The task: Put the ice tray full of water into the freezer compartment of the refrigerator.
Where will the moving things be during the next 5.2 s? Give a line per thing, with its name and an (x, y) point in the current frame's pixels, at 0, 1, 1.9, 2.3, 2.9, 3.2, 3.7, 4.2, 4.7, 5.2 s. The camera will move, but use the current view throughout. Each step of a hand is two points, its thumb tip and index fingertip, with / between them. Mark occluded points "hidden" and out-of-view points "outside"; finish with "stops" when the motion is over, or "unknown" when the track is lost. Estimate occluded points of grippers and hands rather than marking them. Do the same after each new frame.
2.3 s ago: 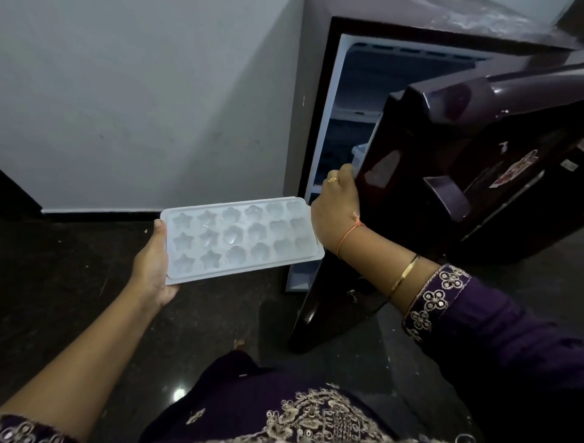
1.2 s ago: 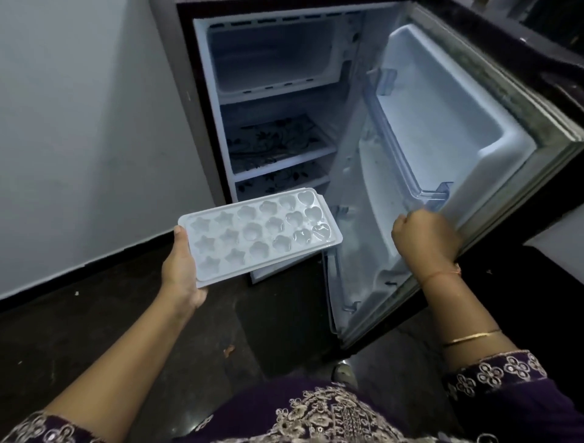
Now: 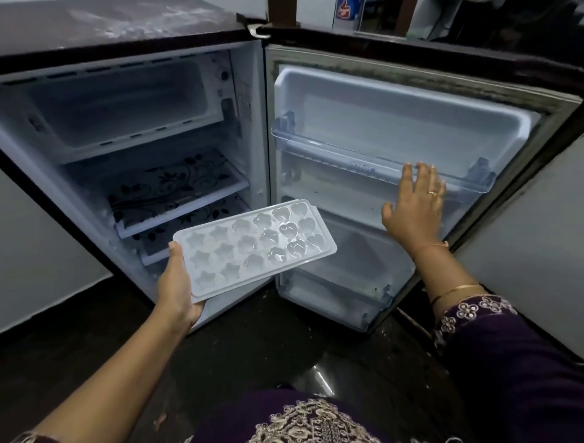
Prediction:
white plastic ice tray: (254, 248) (251, 239) (174, 175) (154, 141) (144, 123) (145, 122) (143, 120) (138, 113) (134, 107) (132, 103)
maroon refrigerator door: (388, 192) (381, 178) (356, 173) stops
left hand: (175, 239)/(201, 240) (175, 235)/(202, 233) (102, 171)/(126, 178) (87, 145)/(106, 156) (79, 135)/(87, 143) (87, 128)/(92, 140) (98, 118)/(82, 125) (124, 127)/(82, 114) (119, 118)/(86, 118) (114, 115)/(86, 112)
right hand: (393, 203)/(411, 163) (375, 177)/(403, 146) (237, 163)/(236, 164) (208, 133)/(206, 136) (191, 115)/(192, 116) (188, 109)/(194, 113) (183, 102)/(188, 107) (165, 110)/(176, 106) (163, 106)/(176, 106) (164, 103)/(175, 105)

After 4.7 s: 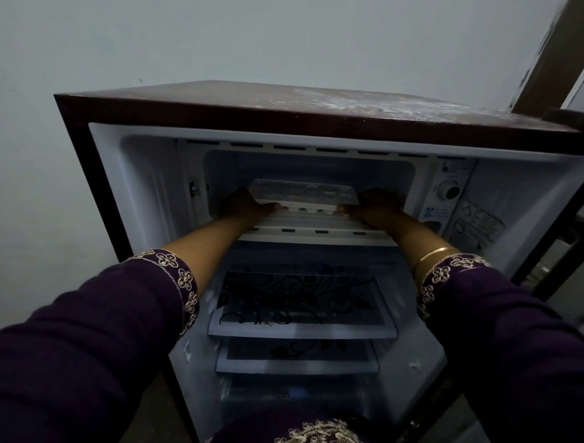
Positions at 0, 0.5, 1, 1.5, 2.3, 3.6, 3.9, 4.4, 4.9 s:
right hand: (336, 203)/(349, 206) (337, 199)/(348, 205) (334, 199)/(347, 207) (342, 203)/(359, 205) (388, 280)/(387, 279) unknown

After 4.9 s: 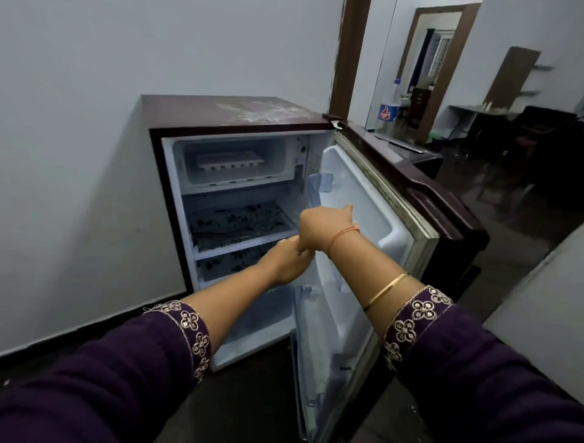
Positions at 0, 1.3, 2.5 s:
maroon refrigerator door: (370, 265) (263, 233) (269, 197)
left hand: (315, 244)/(315, 257) (197, 214)/(195, 208) (171, 170)/(166, 184)
right hand: (307, 233)/(312, 239) (190, 148)/(206, 164) (154, 135)/(173, 137)

